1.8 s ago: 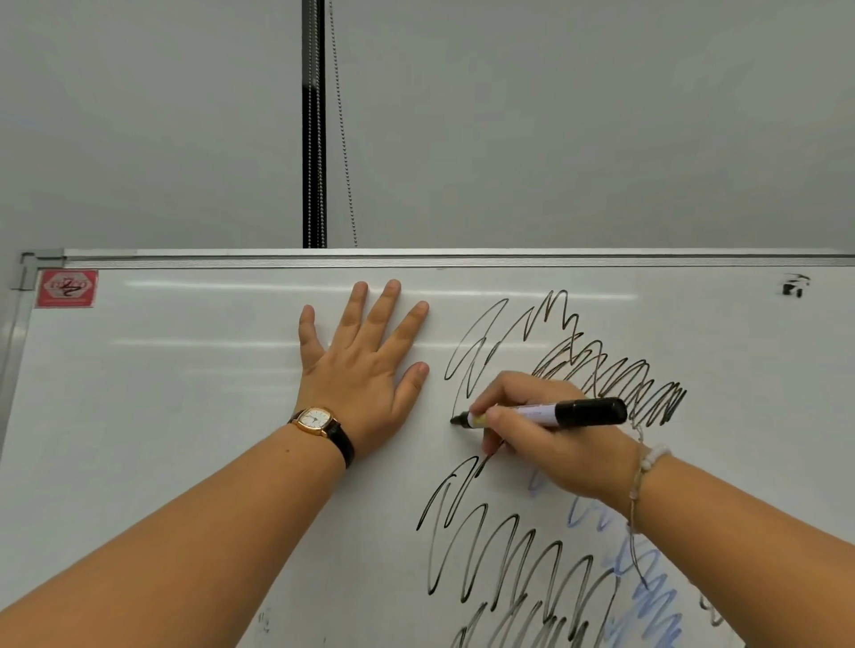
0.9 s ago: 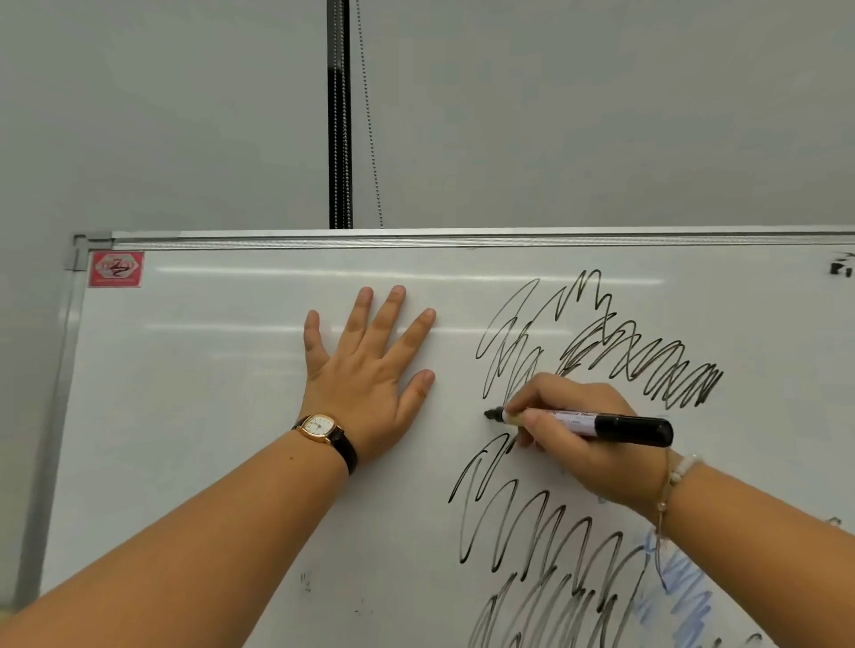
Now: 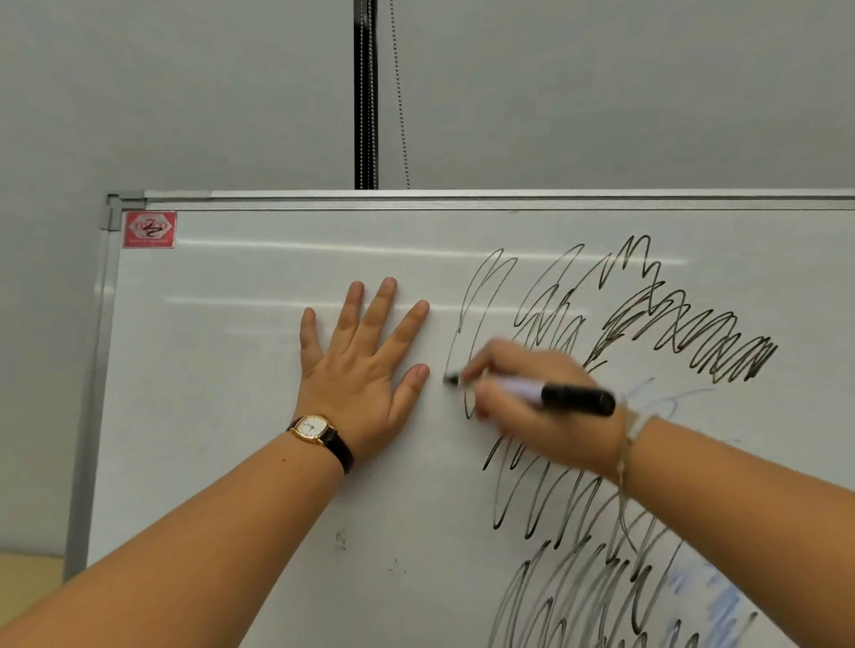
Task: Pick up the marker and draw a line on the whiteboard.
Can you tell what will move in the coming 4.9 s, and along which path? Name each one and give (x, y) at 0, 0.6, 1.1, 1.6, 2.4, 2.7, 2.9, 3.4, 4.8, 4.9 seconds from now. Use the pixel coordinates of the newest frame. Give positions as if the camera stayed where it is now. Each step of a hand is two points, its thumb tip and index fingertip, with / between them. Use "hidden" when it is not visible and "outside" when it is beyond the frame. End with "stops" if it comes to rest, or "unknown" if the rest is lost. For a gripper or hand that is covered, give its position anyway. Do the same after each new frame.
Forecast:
black-capped marker with lavender and yellow label: (532, 391) (563, 494) (588, 513) (539, 627) outside outside (615, 628) outside outside outside
left hand: (419, 358)/(415, 296) (417, 365)/(411, 303) (421, 395)/(412, 326) (406, 518)/(392, 450) (407, 527)/(393, 453) (406, 527)/(394, 454) (405, 528)/(393, 454) (406, 530)/(394, 455) (407, 537)/(391, 474) (418, 525)/(396, 474)
right hand: (474, 374)/(463, 380) (508, 471)/(489, 463) (526, 482)/(505, 469) (498, 610)/(451, 561) (510, 634)/(490, 625) (523, 632)/(508, 626) (548, 588)/(526, 570) outside/(461, 647) outside outside

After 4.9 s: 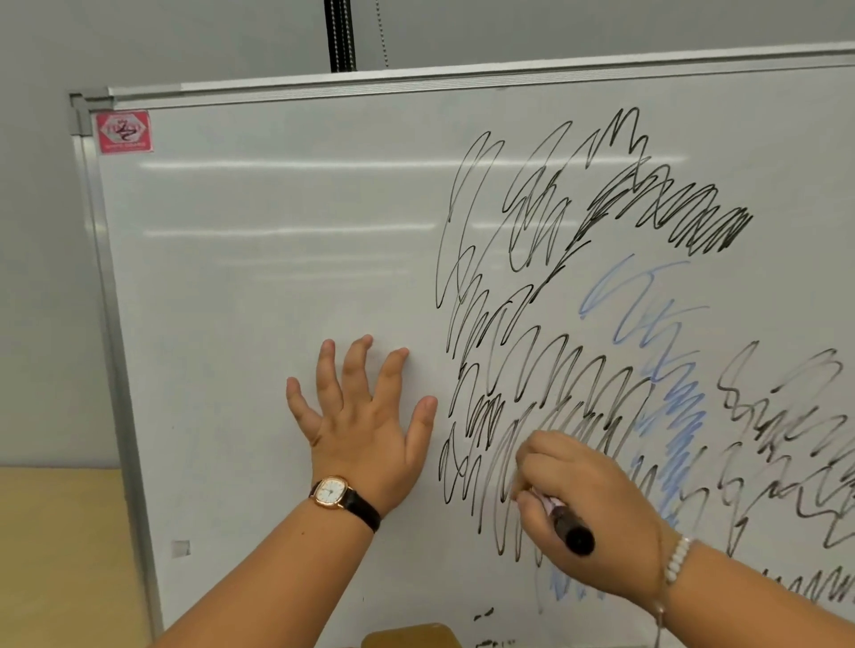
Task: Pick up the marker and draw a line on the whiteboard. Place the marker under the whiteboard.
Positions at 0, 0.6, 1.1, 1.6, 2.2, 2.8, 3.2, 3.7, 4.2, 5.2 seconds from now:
black-capped marker with lavender and yellow label: (560, 518) (559, 482) (622, 519) (758, 506) (854, 575) outside outside outside outside outside
left hand: (421, 392)/(399, 357) (542, 474)/(541, 459) (576, 519)/(579, 503) (652, 547)/(660, 529) (797, 616)/(806, 612) outside (809, 637)/(796, 622) outside/(813, 636) outside/(811, 630) outside
right hand: (517, 487)/(517, 500) (540, 477)/(527, 462) (605, 505)/(585, 489) (800, 451)/(793, 451) (849, 530)/outside outside outside outside outside outside

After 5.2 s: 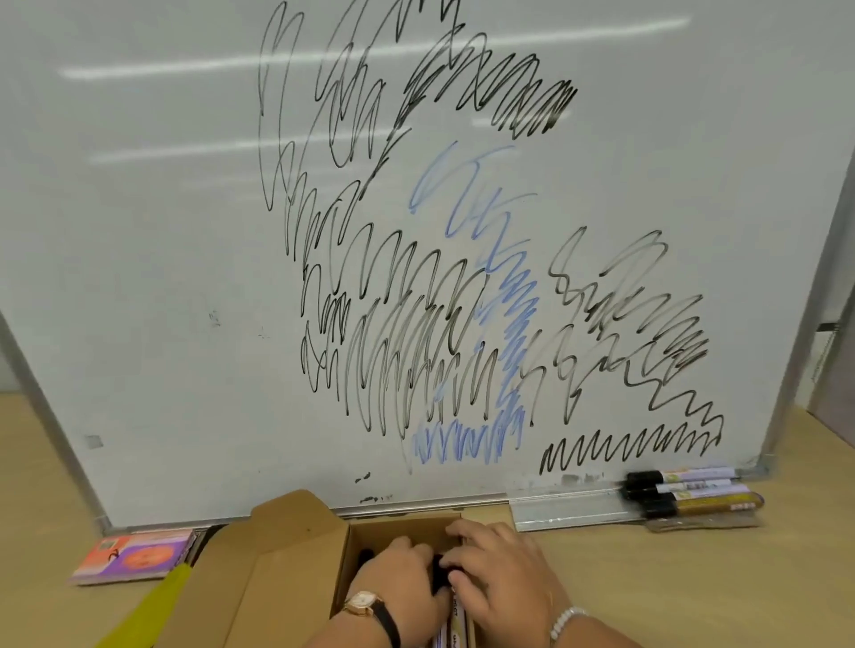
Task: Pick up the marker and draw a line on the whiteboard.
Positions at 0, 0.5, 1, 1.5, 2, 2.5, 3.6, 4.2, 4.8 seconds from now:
black-capped white marker with orange patch: (441, 608) (431, 590) (394, 471) (390, 483) (411, 410) (385, 428) (470, 325) (462, 387) (437, 465)
left hand: (450, 578)/(437, 561) (442, 569)/(432, 541) (387, 459)/(388, 459) (354, 472)/(350, 478) (361, 477)/(367, 462) (370, 474)/(372, 466) (307, 380)/(279, 337) (311, 393)/(283, 348) (310, 402)/(284, 357)
right hand: (445, 593)/(439, 581) (424, 572)/(430, 532) (376, 474)/(367, 455) (367, 486)/(372, 484) (425, 360)/(423, 381) (395, 384)/(400, 386) (431, 294)/(426, 284) (428, 360)/(426, 344) (395, 438)/(400, 419)

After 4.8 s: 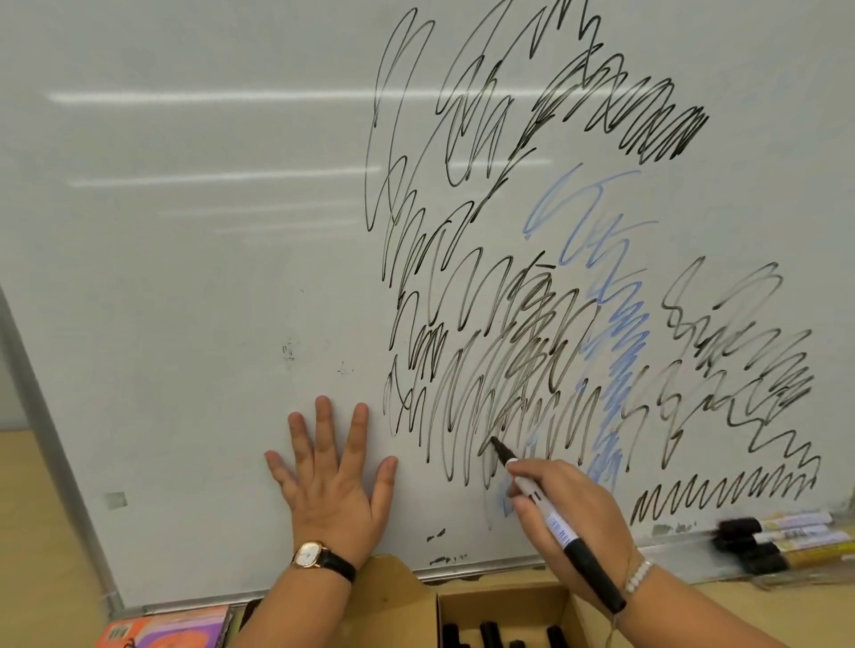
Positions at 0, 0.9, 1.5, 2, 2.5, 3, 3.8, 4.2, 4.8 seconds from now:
black-capped white marker with orange patch: (557, 525) (498, 565) (473, 569) (461, 537) (432, 553) (431, 562) (479, 558) (498, 543) (484, 523)
left hand: (387, 449)/(353, 396) (381, 474)/(357, 413) (350, 500)/(311, 437) stops
right hand: (506, 494)/(495, 468) (449, 543)/(438, 520) (425, 554)/(411, 527) (412, 521)/(401, 492) (384, 539)/(373, 507) (389, 550)/(372, 516) (430, 538)/(419, 510) (449, 523)/(442, 500) (434, 503)/(426, 482)

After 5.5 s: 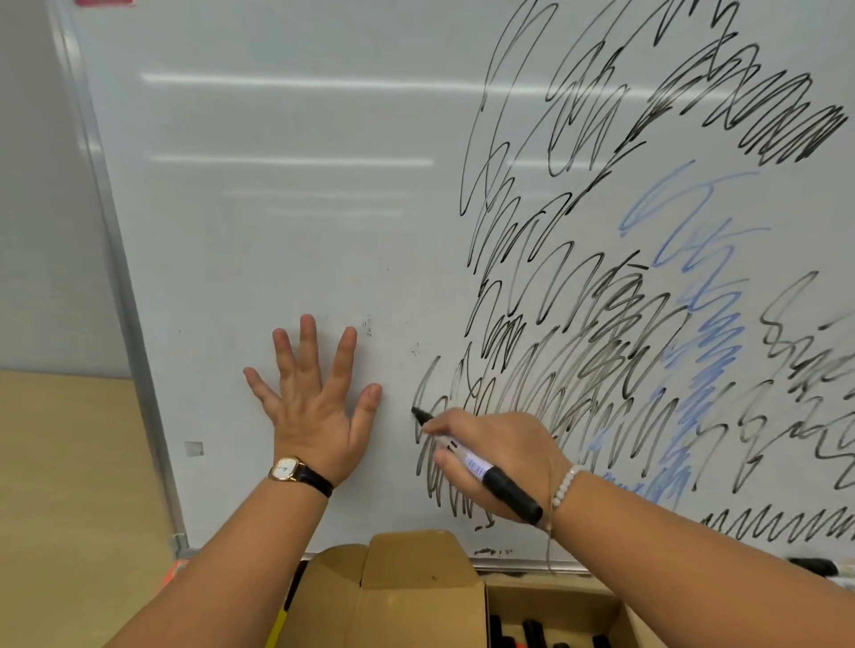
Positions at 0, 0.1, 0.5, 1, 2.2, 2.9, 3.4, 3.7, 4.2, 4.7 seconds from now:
black-capped white marker with orange patch: (477, 465) (508, 414) (520, 449) (532, 386) (521, 399) (473, 231) (484, 318) (540, 306) (764, 268) outside
left hand: (374, 376)/(347, 319) (384, 359)/(358, 300) (401, 344)/(381, 285) (400, 349)/(380, 291) (378, 339)/(362, 278) (364, 277)/(340, 211) (361, 283)/(336, 219) (367, 284)/(335, 221) (447, 284)/(430, 213) (656, 298)/(643, 241)
right hand: (432, 444)/(417, 419) (466, 386)/(452, 358) (474, 420)/(458, 390) (484, 355)/(472, 330) (471, 370)/(458, 352) (419, 204)/(408, 204) (437, 302)/(422, 302) (490, 281)/(477, 284) (702, 225)/(684, 226) outside

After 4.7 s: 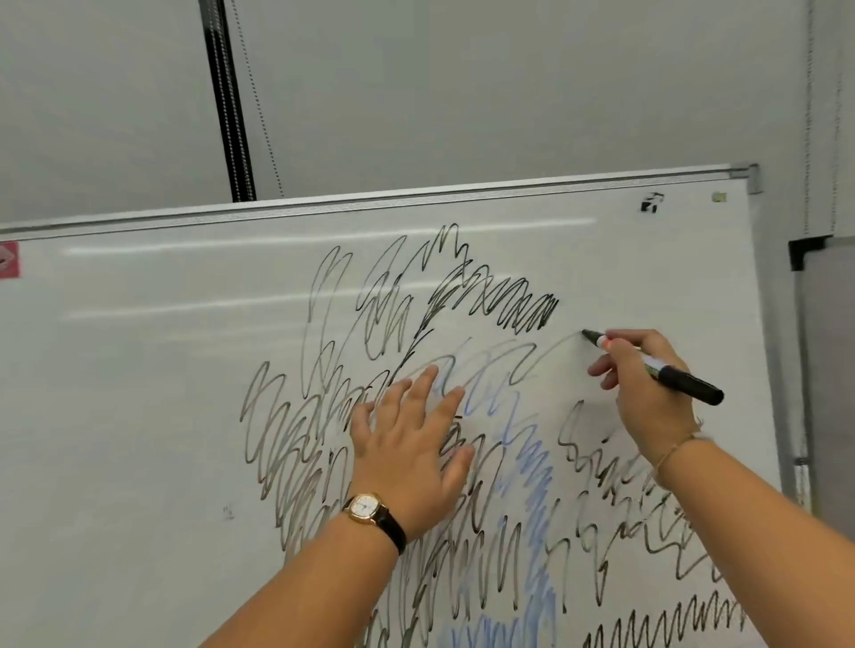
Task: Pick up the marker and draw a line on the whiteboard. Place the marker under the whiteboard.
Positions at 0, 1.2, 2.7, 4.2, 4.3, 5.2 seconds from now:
black-capped white marker with orange patch: (653, 366) (718, 355) (735, 415) hidden hidden (697, 601)
left hand: (464, 445)/(452, 397) (609, 419)/(593, 367) (616, 437)/(596, 386) unknown
right hand: (610, 340)/(598, 342) (672, 343)/(665, 346) (694, 391)/(676, 384) unknown

